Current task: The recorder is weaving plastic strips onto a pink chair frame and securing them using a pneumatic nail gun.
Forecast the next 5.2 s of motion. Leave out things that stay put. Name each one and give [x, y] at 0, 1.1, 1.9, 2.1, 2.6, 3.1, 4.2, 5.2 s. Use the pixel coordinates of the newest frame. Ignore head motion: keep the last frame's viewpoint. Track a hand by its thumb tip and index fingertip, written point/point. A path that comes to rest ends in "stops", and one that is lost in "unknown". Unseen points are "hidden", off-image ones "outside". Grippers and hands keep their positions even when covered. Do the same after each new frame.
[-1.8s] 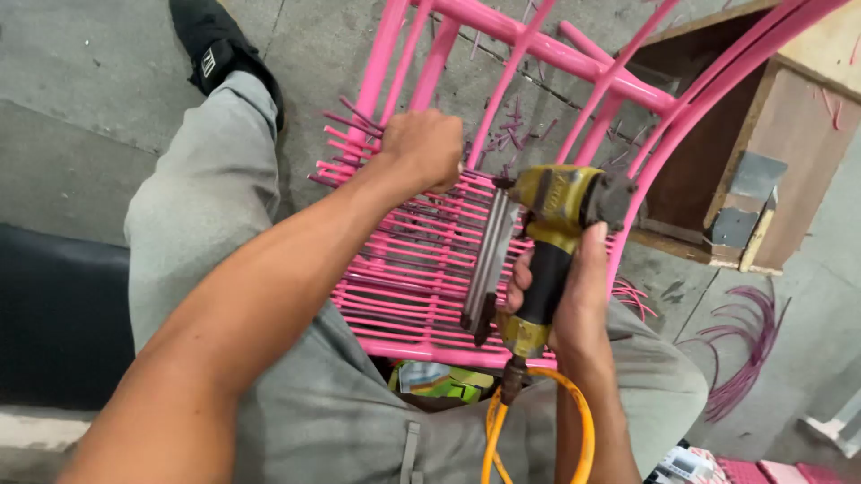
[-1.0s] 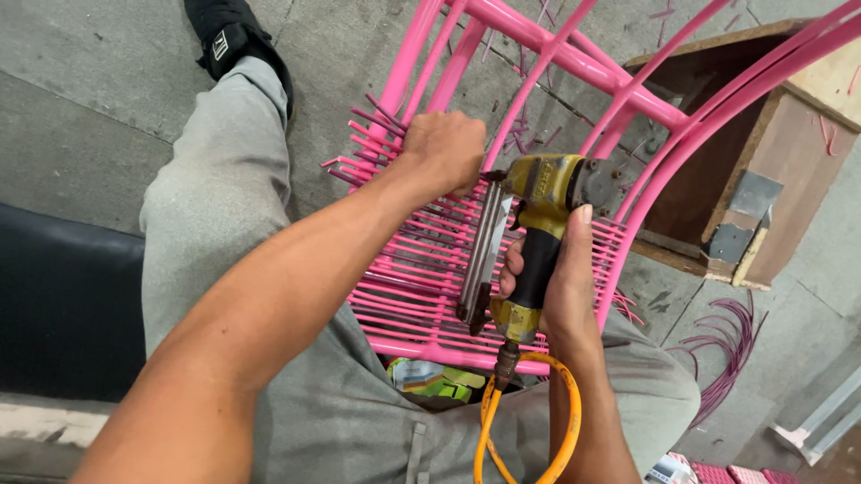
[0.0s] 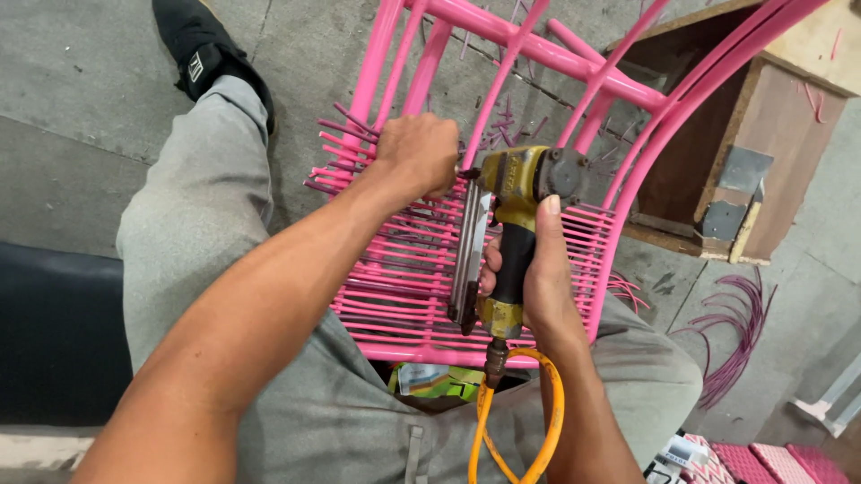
yellow pneumatic nail gun: [514, 223] [531, 224] [520, 221] [515, 220] [505, 221] [572, 277] [528, 221] [521, 226]
left hand: [426, 177]/[434, 158] [436, 171]/[435, 158] [428, 173]/[433, 157] [428, 175]/[433, 156] [433, 168]/[435, 156] [452, 168]/[442, 154] [434, 169]/[438, 153] [438, 167]/[437, 150]
right hand: [557, 200]/[492, 232] [580, 204]/[515, 235] [562, 197]/[500, 234] [554, 198]/[500, 248] [540, 197]/[494, 244] [620, 273]/[554, 294] [571, 196]/[514, 247] [558, 199]/[505, 242]

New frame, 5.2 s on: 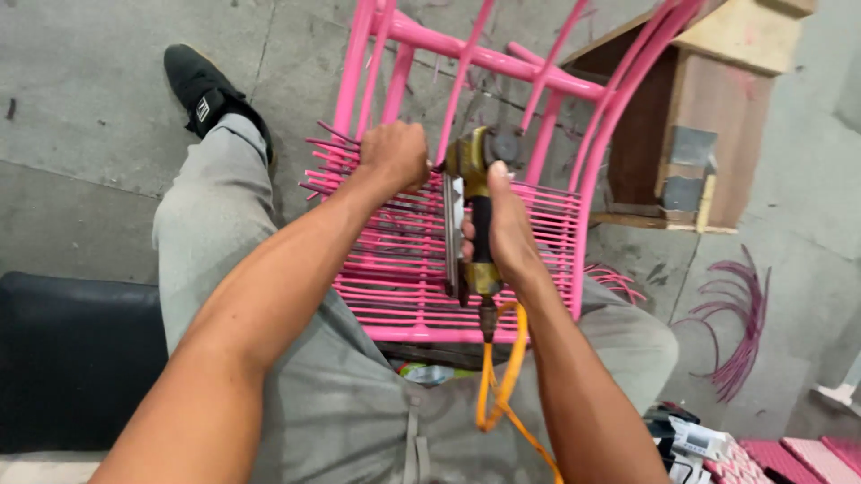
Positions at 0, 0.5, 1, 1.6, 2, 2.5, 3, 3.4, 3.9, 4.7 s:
yellow pneumatic nail gun: [478, 198] [542, 262] [551, 271] [536, 269] [521, 271] [450, 312] [456, 302] [447, 225] [425, 192] [423, 192]
pink chair frame: [464, 181] [470, 188] [488, 191] [485, 191] [483, 191] [503, 179] [497, 176] [446, 176] [434, 164] [434, 164]
thin dark purple plastic strip: [339, 133] [309, 134] [269, 125] [266, 138] [260, 124] [258, 149] [253, 148] [257, 134] [272, 138] [278, 135]
left hand: [412, 169]/[410, 155] [389, 162]/[386, 151] [364, 159]/[362, 147] [353, 157]/[347, 140] [351, 161]/[345, 143] [355, 165]/[349, 144] [339, 165]/[336, 155] [337, 161]/[338, 141] [350, 162]/[349, 138] [354, 163]/[351, 140]
right hand: [502, 168]/[469, 215] [559, 254]/[533, 273] [571, 259]/[535, 272] [554, 258]/[522, 264] [537, 264]/[507, 270] [473, 333]/[484, 262] [476, 323]/[483, 256] [463, 189]/[426, 235] [424, 155]/[389, 200] [420, 153]/[390, 205]

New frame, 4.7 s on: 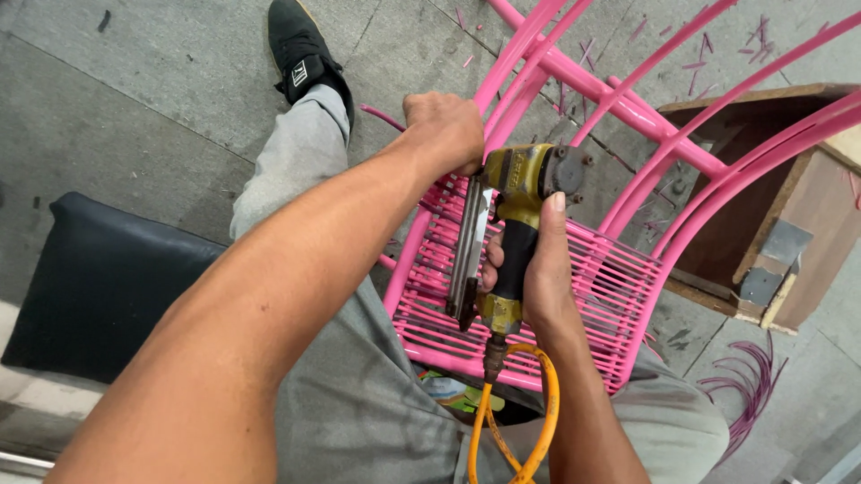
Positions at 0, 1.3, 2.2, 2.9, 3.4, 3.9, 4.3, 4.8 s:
yellow pneumatic nail gun: [517, 221] [537, 248] [571, 322] [558, 286] stops
pink chair frame: [572, 212] [583, 221] [686, 283] [610, 226] [577, 210] stops
thin dark purple plastic strip: [386, 117] [387, 114] [364, 160] [379, 219] hidden hidden hidden hidden
long pink plastic strip: hidden hidden hidden hidden hidden hidden [740, 377] [818, 398]
left hand: [456, 170]/[458, 143] [452, 167]/[456, 139] [480, 173]/[449, 156] [468, 218]/[440, 201] [272, 139]/[255, 133] [253, 135]/[239, 115] [461, 240]/[458, 224] outside
right hand: [564, 197]/[500, 235] [554, 245]/[533, 266] [617, 424]/[638, 375] [594, 370]/[583, 370] [577, 363]/[569, 363] [573, 357]/[566, 357] [708, 400]/[713, 391] outside

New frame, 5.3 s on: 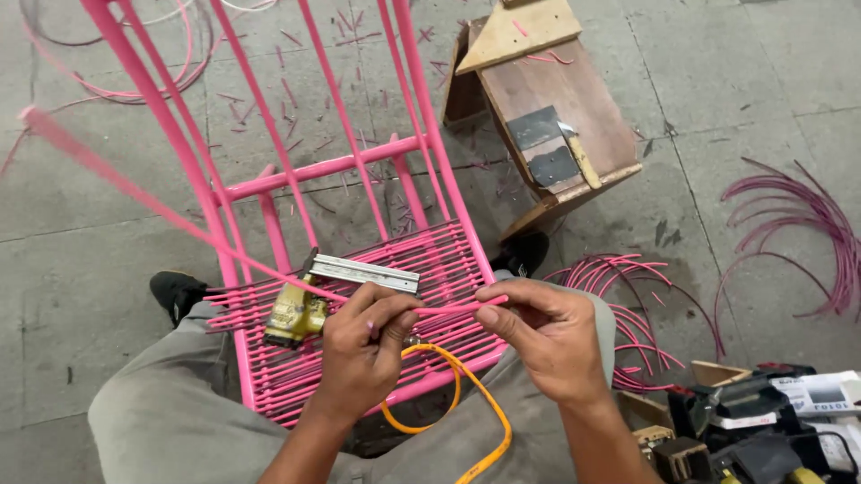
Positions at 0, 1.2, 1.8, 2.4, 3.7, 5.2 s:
thin dark purple plastic strip: [369, 327] [513, 174] [514, 174] [515, 177] [523, 185] [462, 175]
long pink plastic strip: [235, 253] [424, 153] [407, 262] [421, 272] [437, 286] [311, 275]
knife with pale wooden handle: [581, 157] [559, 192] [535, 189] [530, 189] [527, 201] [597, 155]
left hand: [412, 310]/[419, 304] [520, 174]/[509, 177] [516, 177]/[512, 176] [512, 182]/[511, 178] [512, 193]/[514, 188] [479, 194]/[468, 175]
right hand: [486, 313]/[484, 292] [555, 205]/[560, 184] [543, 205]/[543, 185] [539, 205]/[541, 184] [540, 209]/[539, 205] [497, 193]/[494, 186]

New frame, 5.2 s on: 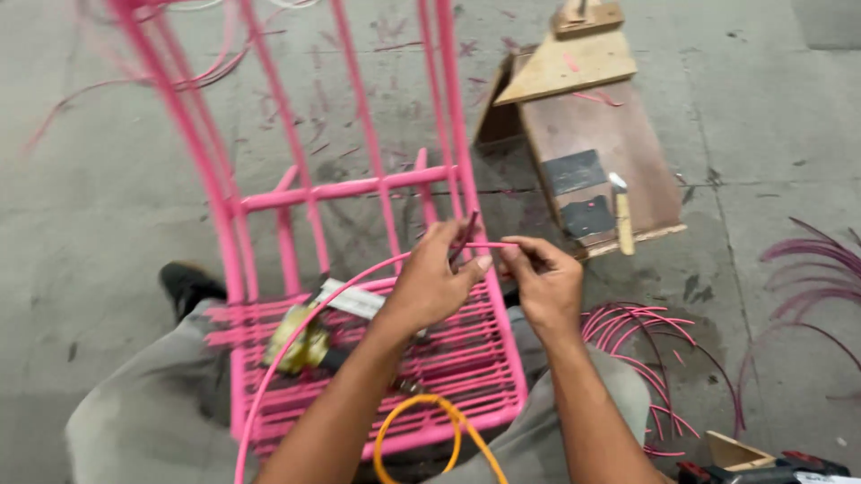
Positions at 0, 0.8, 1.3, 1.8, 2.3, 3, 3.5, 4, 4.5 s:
yellow pneumatic nail gun: [316, 339] [316, 339] [316, 339] [316, 339] [316, 339] [331, 334] [545, 292] [584, 271] [582, 271]
thin dark purple plastic strip: [465, 234] [425, 297] [428, 300] [413, 300] [409, 301] hidden hidden hidden hidden
long pink plastic strip: [296, 329] [229, 255] [224, 315] [219, 378] [217, 385] [92, 444] [279, 347] [337, 338] [330, 329]
left hand: [481, 258]/[473, 233] [416, 306]/[410, 296] [422, 312]/[409, 302] [407, 300]/[406, 300] [406, 300]/[402, 296] [286, 255]/[284, 246] [430, 248]/[431, 242] [468, 255]/[465, 255] [466, 256]/[462, 255]
right hand: [505, 251]/[503, 242] [454, 284]/[447, 280] [454, 284]/[436, 284] [441, 282]/[429, 281] [424, 289]/[417, 290] [333, 367]/[325, 308] [537, 302]/[544, 294] [569, 290]/[576, 282] [562, 288]/[570, 279]

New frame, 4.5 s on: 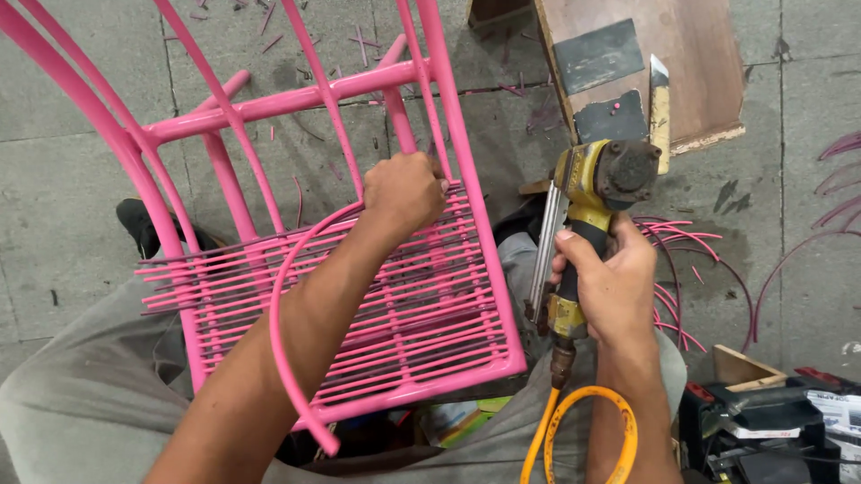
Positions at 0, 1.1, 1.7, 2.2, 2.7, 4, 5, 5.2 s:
yellow pneumatic nail gun: [588, 223] [516, 222] [501, 203] [503, 205] [500, 204] [519, 203] [506, 202] [515, 206]
long pink plastic strip: [277, 289] [314, 274] [305, 266] [299, 261] [287, 258] [278, 252] [267, 233] [278, 226]
right hand: [561, 232]/[572, 219] [493, 228]/[504, 249] [491, 221]/[498, 235] [492, 223]/[500, 239] [489, 221]/[495, 235] [507, 222]/[513, 227] [492, 222]/[500, 238] [503, 223]/[506, 233]

